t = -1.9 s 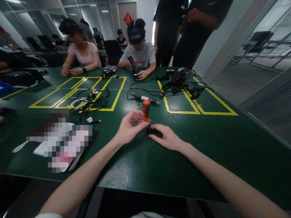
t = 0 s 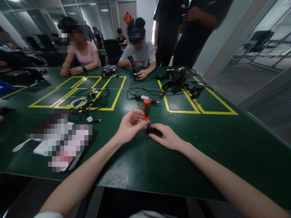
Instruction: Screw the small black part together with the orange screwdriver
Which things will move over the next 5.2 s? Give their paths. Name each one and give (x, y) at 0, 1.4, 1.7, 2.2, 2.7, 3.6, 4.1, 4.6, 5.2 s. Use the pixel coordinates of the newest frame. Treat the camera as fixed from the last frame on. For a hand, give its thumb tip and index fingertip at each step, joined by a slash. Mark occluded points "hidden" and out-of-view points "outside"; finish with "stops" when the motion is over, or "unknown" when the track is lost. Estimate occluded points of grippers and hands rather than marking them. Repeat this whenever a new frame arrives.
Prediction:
left hand: (150, 123)/(145, 116) (150, 122)/(147, 114) (150, 123)/(146, 114) (150, 123)/(147, 113) (149, 123)/(149, 115) (151, 123)/(151, 123) (151, 123)/(144, 120) stops

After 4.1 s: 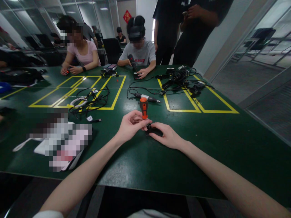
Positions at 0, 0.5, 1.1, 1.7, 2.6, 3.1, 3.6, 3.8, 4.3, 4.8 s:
left hand: (151, 122)/(144, 119) (152, 123)/(145, 120) (152, 123)/(145, 120) (152, 124)/(145, 121) (154, 126)/(144, 123) (153, 126)/(146, 123) (150, 120)/(150, 121) (152, 123)/(147, 121) (151, 123)/(149, 121) (152, 122)/(149, 120)

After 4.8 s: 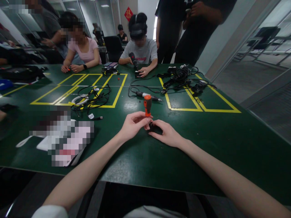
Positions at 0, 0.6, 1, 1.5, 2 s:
orange and black screwdriver: (148, 110) (144, 109) (139, 110) (144, 120) (145, 119)
small black part: (155, 128) (154, 128) (162, 122) (169, 124) (166, 124)
left hand: (154, 120)/(150, 118) (152, 119)/(143, 116) (142, 117)/(137, 118) (142, 124)/(138, 127) (142, 124)/(140, 124)
right hand: (149, 133)/(149, 129) (149, 134)/(147, 128) (160, 127)/(155, 121) (168, 125)/(165, 124) (168, 113)/(171, 117)

